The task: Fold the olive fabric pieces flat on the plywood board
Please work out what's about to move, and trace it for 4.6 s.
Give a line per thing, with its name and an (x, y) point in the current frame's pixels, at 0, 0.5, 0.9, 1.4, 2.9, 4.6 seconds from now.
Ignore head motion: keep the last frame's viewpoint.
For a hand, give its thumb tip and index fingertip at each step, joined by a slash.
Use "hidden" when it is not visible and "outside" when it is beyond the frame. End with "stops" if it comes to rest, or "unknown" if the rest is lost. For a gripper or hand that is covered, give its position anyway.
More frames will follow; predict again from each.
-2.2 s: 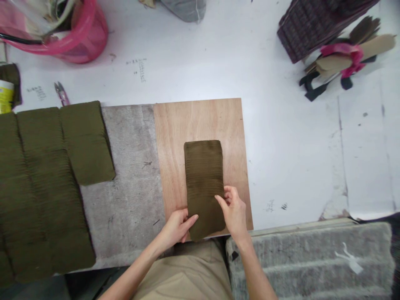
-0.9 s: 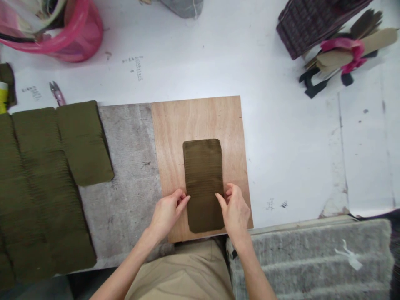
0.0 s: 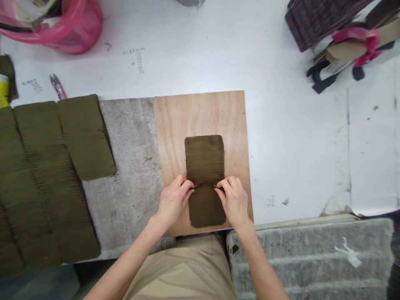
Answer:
olive fabric pieces, fanned batch: (206, 197) (206, 196) (206, 196) (206, 196) (207, 197) (193, 203)
left hand: (191, 189)/(191, 188) (194, 192)/(195, 188) (192, 192)/(188, 198) (193, 192)/(187, 199) (190, 175)/(189, 171) (178, 198)/(174, 201)
right hand: (219, 188)/(218, 189) (218, 188)/(221, 180) (219, 188)/(224, 175) (218, 187)/(225, 175) (220, 172)/(219, 167) (208, 196)/(209, 194)

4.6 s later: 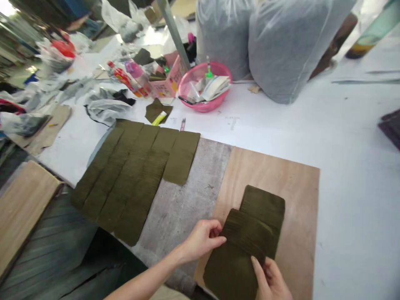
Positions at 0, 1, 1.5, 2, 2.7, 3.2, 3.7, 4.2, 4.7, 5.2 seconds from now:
olive fabric pieces, fanned batch: (236, 257) (170, 184) stops
left hand: (225, 239)/(220, 240) (163, 172)/(161, 175) (165, 173)/(163, 174) (165, 173)/(164, 172) (164, 172)/(163, 172) (162, 172)/(162, 171) (165, 173)/(163, 171) (165, 173)/(164, 171) (171, 178)/(174, 167) (177, 182)/(175, 166)
right hand: (254, 260)/(254, 258) (180, 177)/(182, 184) (182, 179)/(184, 185) (183, 180)/(185, 185) (183, 180)/(185, 185) (183, 179)/(186, 185) (183, 179)/(186, 185) (184, 180)/(190, 178) (173, 184)/(178, 172) (221, 220)/(226, 205)

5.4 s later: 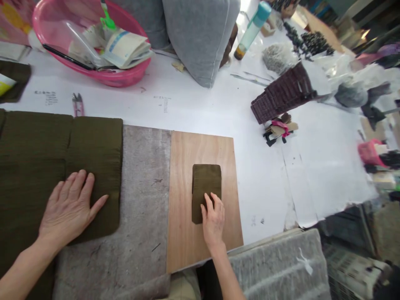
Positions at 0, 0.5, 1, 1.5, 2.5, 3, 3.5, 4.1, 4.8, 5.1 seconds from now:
olive fabric pieces, thin batch: (206, 198) (206, 198) (209, 198) (210, 198) (212, 206) (200, 212) (160, 221) (80, 231) (87, 224) (86, 225)
left hand: (105, 195)/(93, 174) (199, 209)/(204, 203) (203, 205)/(207, 198) (199, 188)/(203, 181) (205, 191)/(200, 191) (193, 197)/(191, 199) (148, 205)/(138, 216) (58, 216)/(53, 228) (64, 212)/(59, 221) (65, 211)/(59, 221)
right hand: (206, 207)/(206, 197) (214, 209)/(213, 200) (215, 200)/(214, 192) (217, 185)/(216, 179) (220, 194)/(216, 191) (210, 198)/(209, 198) (175, 214)/(179, 220) (109, 220)/(115, 230) (114, 217)/(120, 224) (114, 216)/(119, 224)

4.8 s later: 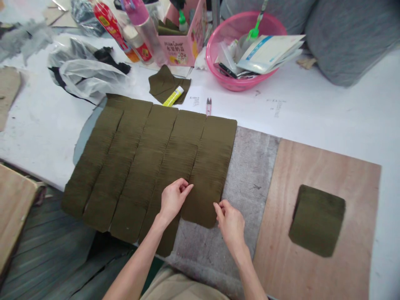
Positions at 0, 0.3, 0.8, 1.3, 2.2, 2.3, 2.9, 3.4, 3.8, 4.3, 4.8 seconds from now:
left hand: (191, 185)/(187, 189) (192, 184)/(187, 189) (192, 184)/(186, 189) (214, 197)/(215, 181) (308, 205)/(316, 200) (305, 200)/(309, 195) (299, 196)/(307, 192) (315, 189)/(304, 187) (314, 189)/(305, 188) (315, 193)/(305, 188) (318, 193)/(309, 187)
right hand: (216, 204)/(217, 212) (217, 203)/(217, 212) (217, 203)/(217, 210) (214, 211)/(217, 206) (317, 238)/(309, 224) (321, 240)/(312, 226) (317, 229)/(319, 213) (304, 232)/(312, 215) (303, 228)/(316, 212) (303, 241)/(316, 224) (317, 212)/(327, 200)

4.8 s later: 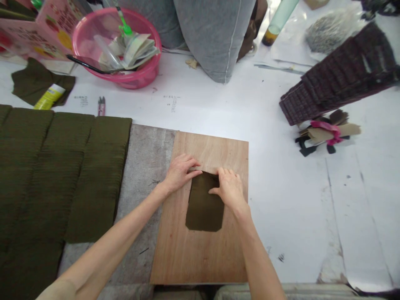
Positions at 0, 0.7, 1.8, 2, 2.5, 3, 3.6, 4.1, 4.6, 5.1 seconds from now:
olive fabric stack: (206, 201) (205, 209) (164, 267) (162, 292) (151, 277) (155, 277) (149, 274) (157, 260) (181, 242) (191, 221)
left hand: (201, 172)/(199, 168) (206, 200)/(206, 194) (161, 274)/(171, 255) (153, 291)/(159, 270) (140, 294)/(159, 263) (143, 287)/(154, 265) (146, 268)/(158, 258) (158, 266)/(165, 254) (175, 238)/(180, 221) (181, 219)/(176, 202)
right hand: (211, 188)/(216, 176) (217, 198)/(217, 191) (170, 280)/(181, 260) (165, 290)/(173, 262) (150, 297)/(163, 273) (160, 280)/(163, 258) (155, 285)/(156, 260) (167, 273)/(171, 249) (185, 241)/(189, 228) (202, 224)/(215, 212)

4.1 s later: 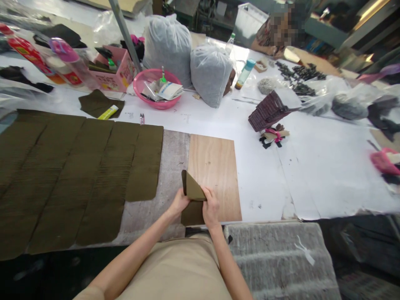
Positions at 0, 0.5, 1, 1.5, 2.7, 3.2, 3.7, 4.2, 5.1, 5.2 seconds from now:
olive fabric stack: (193, 197) (203, 192) (206, 184) stops
left hand: (198, 192)/(199, 191) (202, 185)/(201, 180) (200, 183)/(196, 174) (200, 188)/(202, 185) (201, 181)/(199, 182) (200, 181)/(199, 179) (199, 180)/(199, 180) (199, 179)/(199, 180) (199, 179)/(200, 177) (199, 179)/(200, 176)
right hand: (203, 195)/(202, 188) (208, 186)/(207, 184) (213, 183)/(220, 177) (210, 191)/(209, 186) (214, 184)/(214, 186) (214, 184)/(214, 186) (214, 183)/(214, 186) (214, 183)/(215, 186) (214, 182)/(215, 180) (215, 182)/(215, 180)

